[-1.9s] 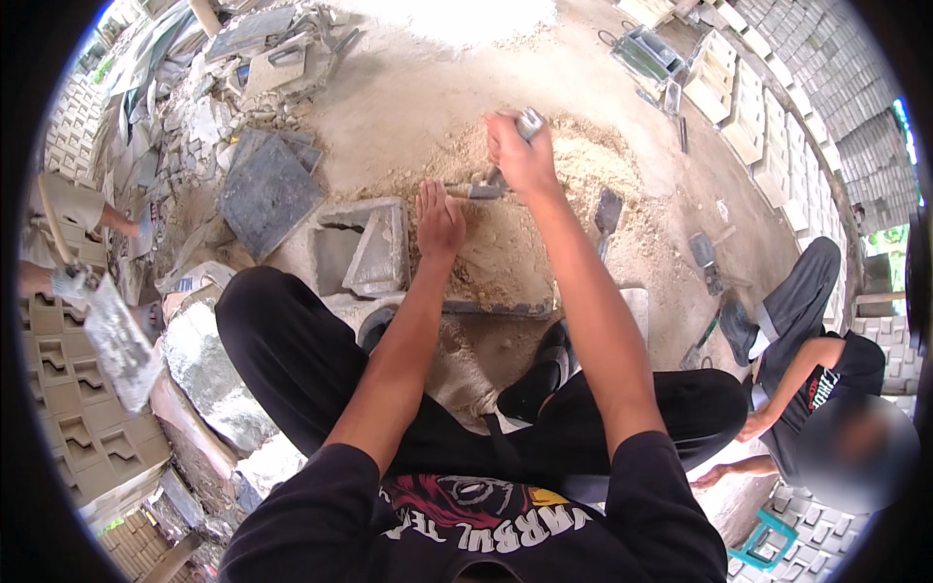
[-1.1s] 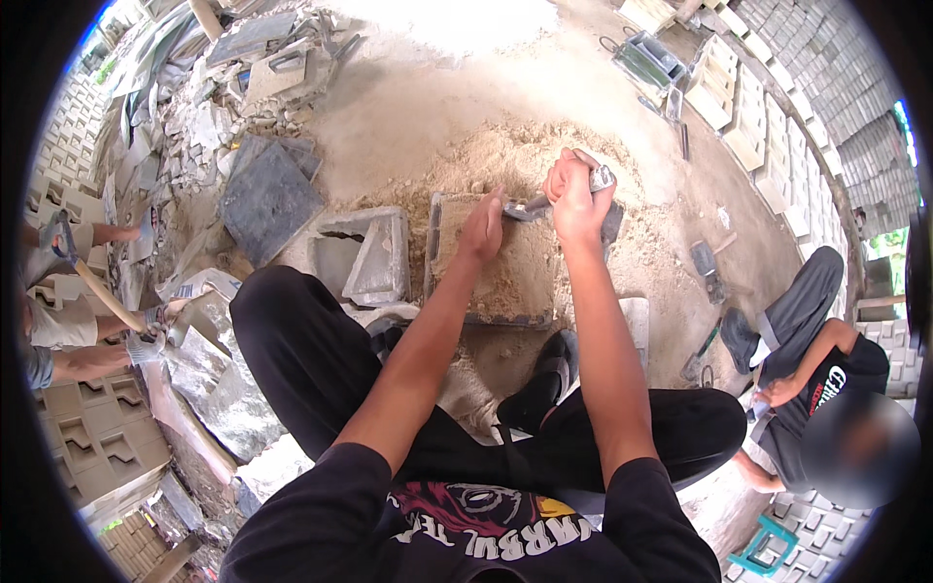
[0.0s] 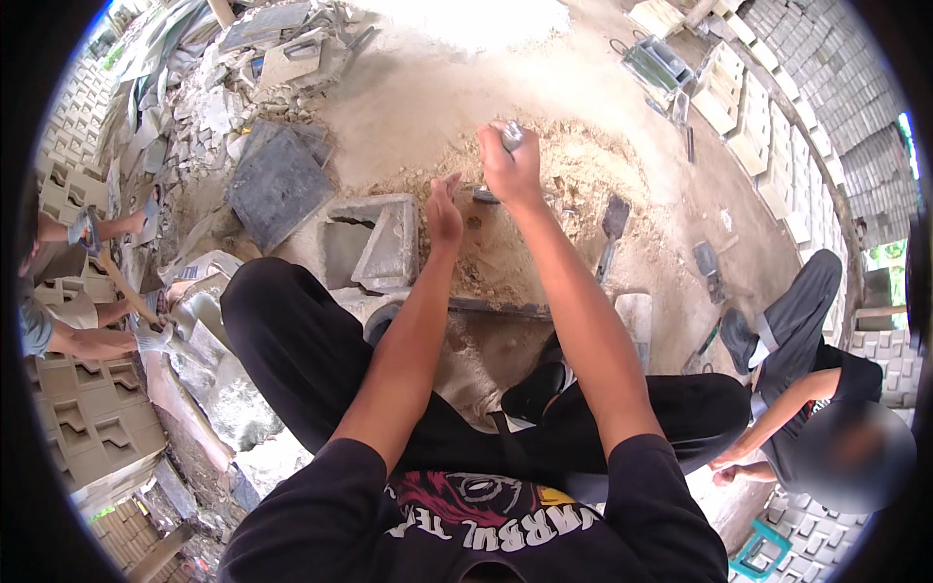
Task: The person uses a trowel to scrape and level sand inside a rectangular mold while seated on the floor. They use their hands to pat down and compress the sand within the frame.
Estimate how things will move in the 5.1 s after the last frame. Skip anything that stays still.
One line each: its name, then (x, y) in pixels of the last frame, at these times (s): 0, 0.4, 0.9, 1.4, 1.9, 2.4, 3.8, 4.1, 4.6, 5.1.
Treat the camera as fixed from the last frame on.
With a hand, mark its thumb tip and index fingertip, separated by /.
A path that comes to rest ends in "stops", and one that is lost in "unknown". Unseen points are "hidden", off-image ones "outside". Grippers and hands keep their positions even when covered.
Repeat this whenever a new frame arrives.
metal tamping tool with flat head: (499, 165) (483, 157) (504, 153) (594, 180) (549, 176) (517, 160) (545, 181) (498, 170) (485, 169) (501, 166)
left hand: (433, 182)/(458, 175) (423, 187)/(448, 177) (457, 190)/(462, 179) (536, 213)/(507, 176) (472, 184)/(458, 170) (442, 182)/(456, 174) (484, 194)/(473, 173) (436, 173)/(459, 170) (435, 172)/(461, 170) (455, 184)/(465, 178)
right hand: (487, 124)/(492, 153) (472, 107)/(476, 136) (498, 101)/(509, 129) (634, 130)/(629, 156) (559, 128)/(558, 158) (519, 113)/(516, 141) (563, 127)/(557, 159) (503, 126)/(502, 156) (483, 128)/(486, 157) (504, 112)/(507, 143)

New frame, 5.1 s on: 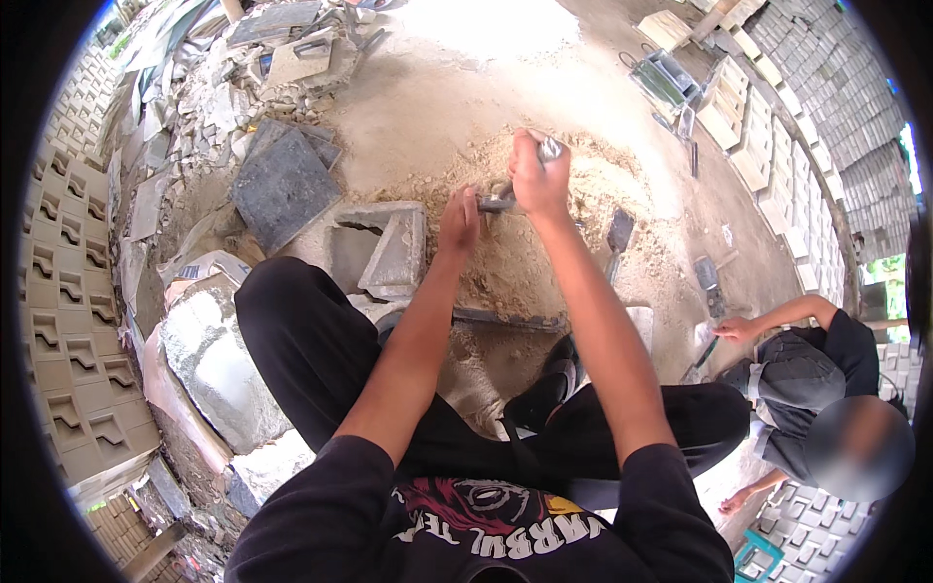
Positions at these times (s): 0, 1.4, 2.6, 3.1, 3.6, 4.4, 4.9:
metal tamping tool with flat head: (519, 179) (635, 222) (597, 231) (611, 262) (617, 314) (580, 305) (576, 311)
left hand: (466, 193)/(476, 187) (538, 257)/(539, 238) (508, 315)/(513, 279) (519, 306)/(526, 278) (505, 284)/(514, 271) (508, 276)/(505, 254) (503, 283)/(494, 257)
right hand: (524, 125)/(526, 156) (675, 172)/(665, 194) (631, 160)/(605, 199) (657, 186)/(629, 224) (672, 263)/(630, 273) (613, 250)/(589, 280) (607, 253)/(586, 285)

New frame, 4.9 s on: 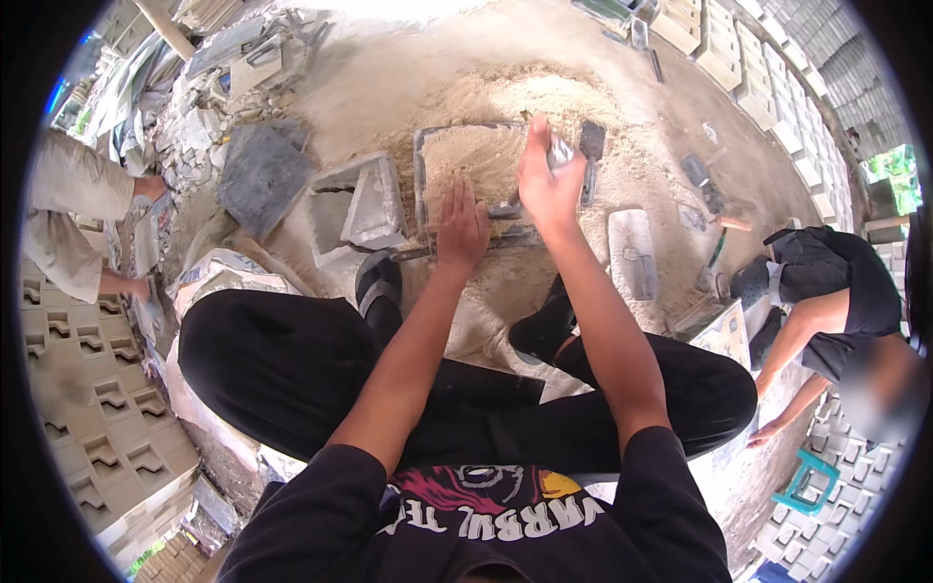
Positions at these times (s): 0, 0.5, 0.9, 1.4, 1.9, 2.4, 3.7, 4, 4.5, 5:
metal tamping tool with flat head: (528, 187) (533, 183) (536, 181) (503, 174) (460, 179) (439, 188) (509, 183) (527, 176) (585, 184) (572, 186)
left hand: (477, 204)/(464, 183) (460, 184)/(476, 170) (449, 183)/(471, 173) (389, 186)/(415, 173) (397, 196)/(419, 183) (389, 199)/(419, 184) (425, 199)/(432, 186) (489, 220)/(468, 191) (501, 190)/(485, 158) (493, 179)/(501, 174)
right hand: (538, 119)/(532, 160) (545, 122)/(534, 159) (541, 119)/(525, 155) (507, 113)/(498, 150) (455, 122)/(449, 157) (424, 131)/(424, 164) (518, 110)/(508, 147) (544, 112)/(533, 150) (640, 130)/(613, 156) (613, 126)/(597, 164)

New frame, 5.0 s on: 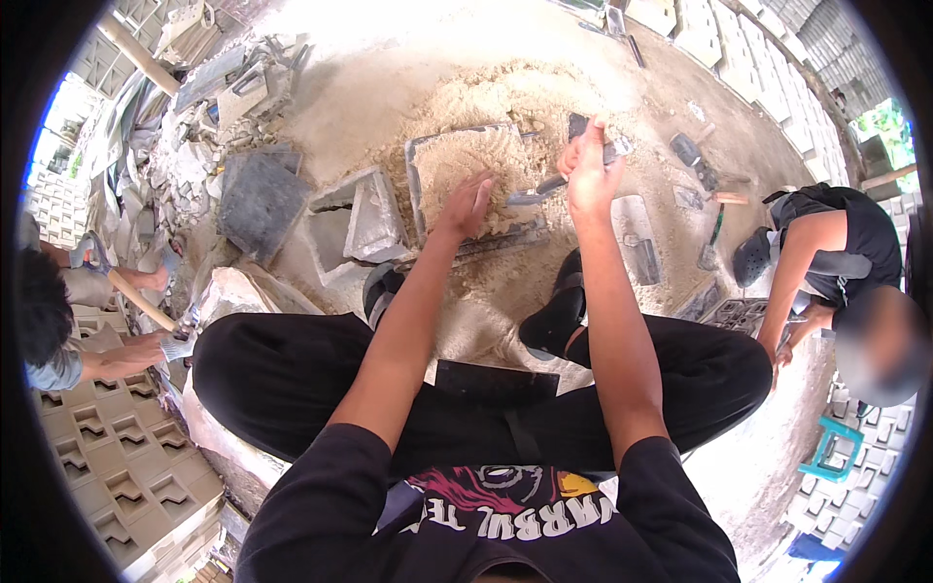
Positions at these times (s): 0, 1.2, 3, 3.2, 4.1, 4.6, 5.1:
metal tamping tool with flat head: (561, 179) (553, 189) (513, 183) (537, 180) (625, 178) (607, 182) (543, 189)
left hand: (485, 183)/(493, 177) (478, 176)/(501, 175) (448, 197)/(438, 181) (484, 208)/(463, 183) (522, 165)/(524, 168) (519, 199)/(519, 204) (475, 205)/(487, 208)
right hand: (595, 116)/(584, 154) (568, 132)/(564, 164) (504, 133)/(494, 164) (584, 123)/(568, 160) (670, 137)/(657, 173) (653, 134)/(642, 164) (566, 133)/(551, 158)

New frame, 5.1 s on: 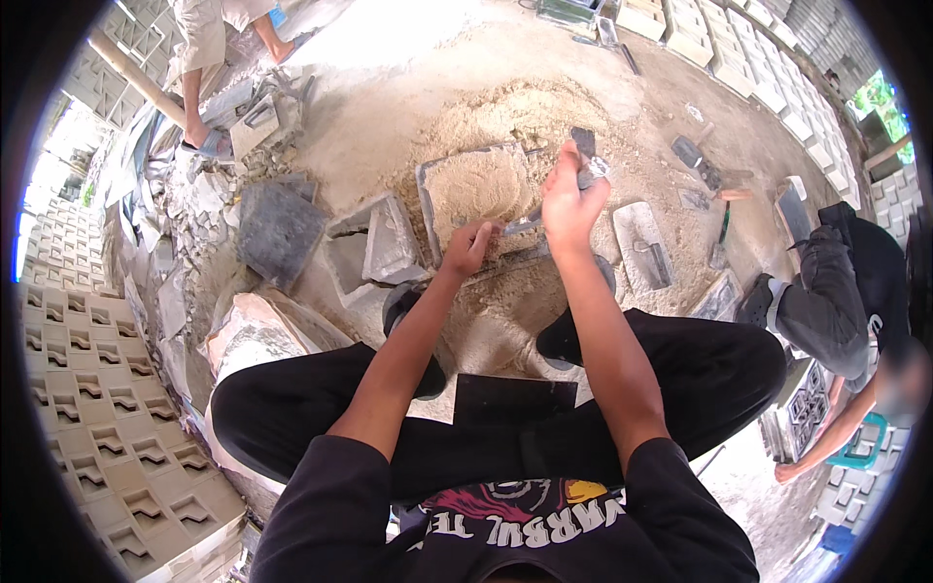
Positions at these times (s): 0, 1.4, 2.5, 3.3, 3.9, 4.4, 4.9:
metal tamping tool with flat head: (551, 201) (518, 187) (526, 204) (614, 188) (604, 186) (534, 192) (496, 187)
left hand: (489, 223)/(501, 225) (456, 206)/(484, 202) (457, 212)/(439, 194) (544, 230)/(521, 188) (510, 242)/(515, 231) (460, 244)/(459, 222) (429, 224)/(426, 211)
right hand: (568, 146)/(556, 171) (503, 136)/(504, 176) (559, 142)/(543, 179) (656, 143)/(634, 170) (645, 140)/(622, 166) (544, 138)/(530, 185) (478, 151)/(476, 187)

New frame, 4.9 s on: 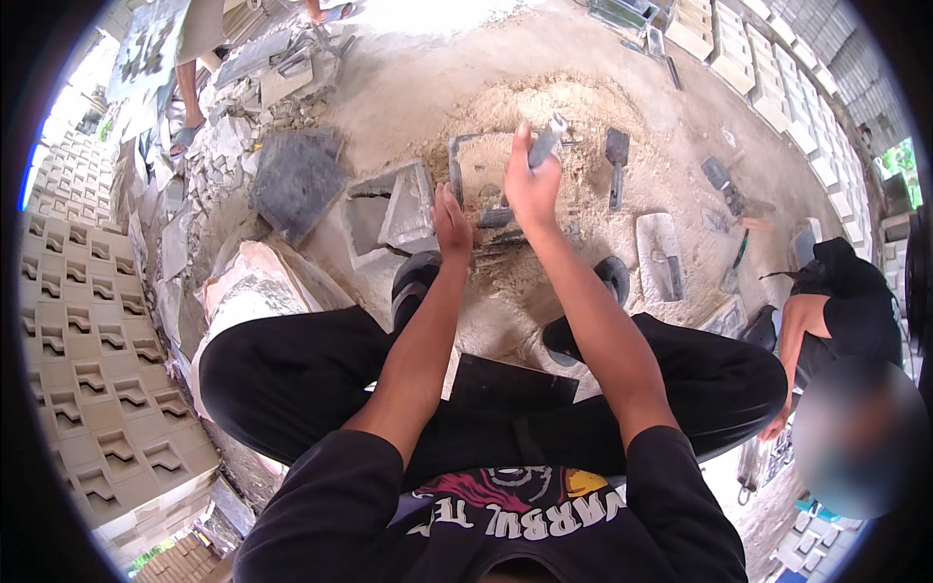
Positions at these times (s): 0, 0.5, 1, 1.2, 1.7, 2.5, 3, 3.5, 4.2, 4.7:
metal tamping tool with flat head: (526, 171) (474, 173) (499, 181) (494, 173) (465, 170) (634, 191) (652, 208) (657, 205) (624, 195) (548, 177)
left hand: (448, 199)/(446, 186) (425, 200)/(449, 185) (423, 202)/(450, 188) (423, 202)/(448, 187) (429, 203)/(454, 189) (514, 203)/(491, 179) (522, 153)/(502, 132) (552, 198)/(562, 189) (498, 230)/(508, 216) (484, 223)/(486, 199)
right hand: (515, 131)/(506, 168) (460, 135)/(464, 169) (472, 144)/(472, 180) (471, 143)/(470, 181) (455, 144)/(460, 181) (677, 157)/(651, 180) (690, 177)/(668, 202) (693, 177)/(673, 199) (655, 158)/(631, 180) (548, 144)/(536, 181)

